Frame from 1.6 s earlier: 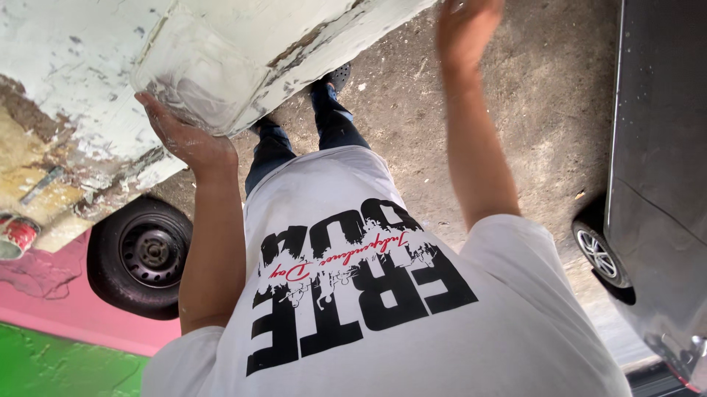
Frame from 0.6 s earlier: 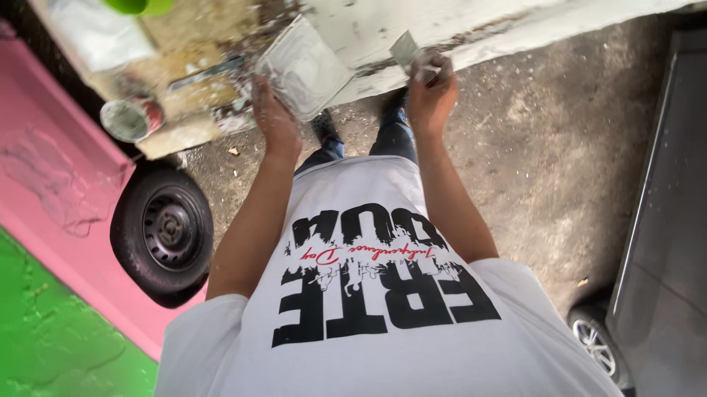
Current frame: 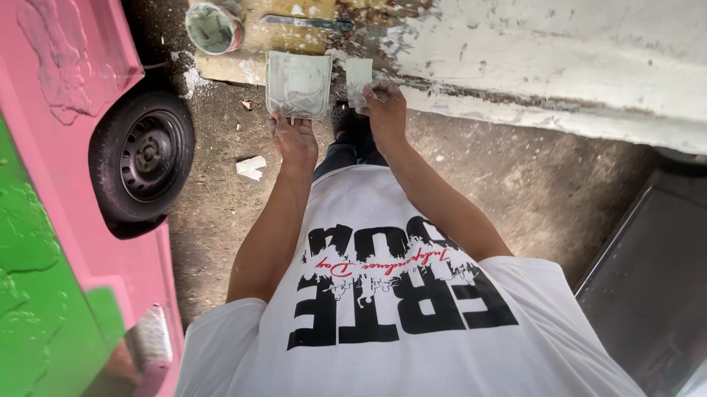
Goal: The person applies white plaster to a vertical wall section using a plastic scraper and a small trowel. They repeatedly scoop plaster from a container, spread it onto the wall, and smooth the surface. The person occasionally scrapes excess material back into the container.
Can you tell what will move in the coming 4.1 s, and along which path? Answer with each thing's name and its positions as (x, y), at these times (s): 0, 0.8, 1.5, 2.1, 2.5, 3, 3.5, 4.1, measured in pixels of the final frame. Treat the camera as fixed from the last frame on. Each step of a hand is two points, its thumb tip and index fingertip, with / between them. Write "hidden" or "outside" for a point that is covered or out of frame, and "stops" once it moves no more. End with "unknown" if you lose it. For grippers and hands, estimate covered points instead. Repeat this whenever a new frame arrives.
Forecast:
clear square plastic container: (298, 85) (312, 104) stops
small flat plastic scraper: (359, 81) (371, 70) (371, 84) (371, 84) (371, 84) (371, 84) (371, 84) hidden
plastic bag of white powder: outside outside outside (268, 9) (306, 48) (319, 70) (313, 85) (267, 64)
left hand: (276, 111)/(275, 102) (229, 86)/(209, 72) outside (274, 57)/(277, 45) (304, 104)/(304, 95) (310, 47)/(305, 38) (297, 39)/(292, 34) (163, 32)/(164, 24)
right hand: (366, 89)/(371, 88) (372, 76)/(387, 65) (299, 25)/(293, 25) (314, 36)/(293, 23) (339, 45)/(316, 27) (351, 48)/(328, 31) (349, 49)/(324, 35) (329, 36)/(344, 23)

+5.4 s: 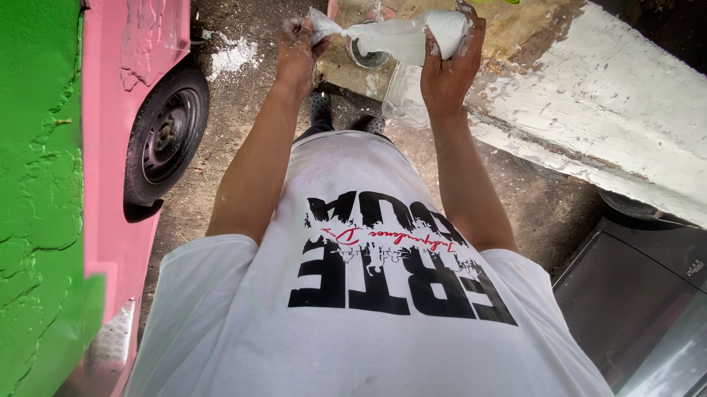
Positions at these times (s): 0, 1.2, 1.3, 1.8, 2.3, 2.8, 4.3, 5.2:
plastic bag of white powder: (418, 35) (403, 27) (403, 27) (384, 30) (389, 33) (389, 36) (420, 39) (428, 44)
left hand: (306, 23)/(311, 25) (353, 52)/(350, 11) (356, 51)/(361, 28) (344, 49)/(354, 33) (349, 53)/(355, 35) (349, 52)/(359, 35) (373, 29)/(369, 20) (389, 26)/(383, 20)
right hand: (431, 30)/(459, 8) (409, 29)/outside (405, 31)/outside (391, 27)/outside (400, 21)/outside (405, 15)/outside (389, 71)/(393, 61) (401, 71)/(404, 66)

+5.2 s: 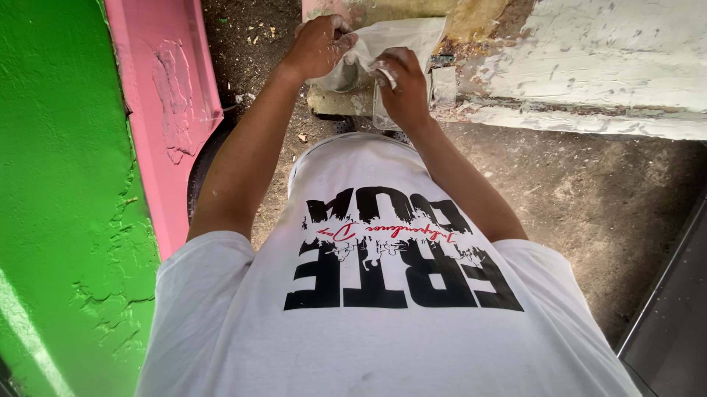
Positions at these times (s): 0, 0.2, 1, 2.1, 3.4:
plastic bag of white powder: (392, 42) (393, 39) outside outside hidden
green plastic mug: outside outside outside outside (359, 6)
left hand: (354, 39)/(348, 36) (370, 34)/(369, 25) outside outside (360, 72)/(340, 16)
right hand: (372, 74)/(372, 68) (395, 62)/(395, 55) outside outside (386, 8)/outside

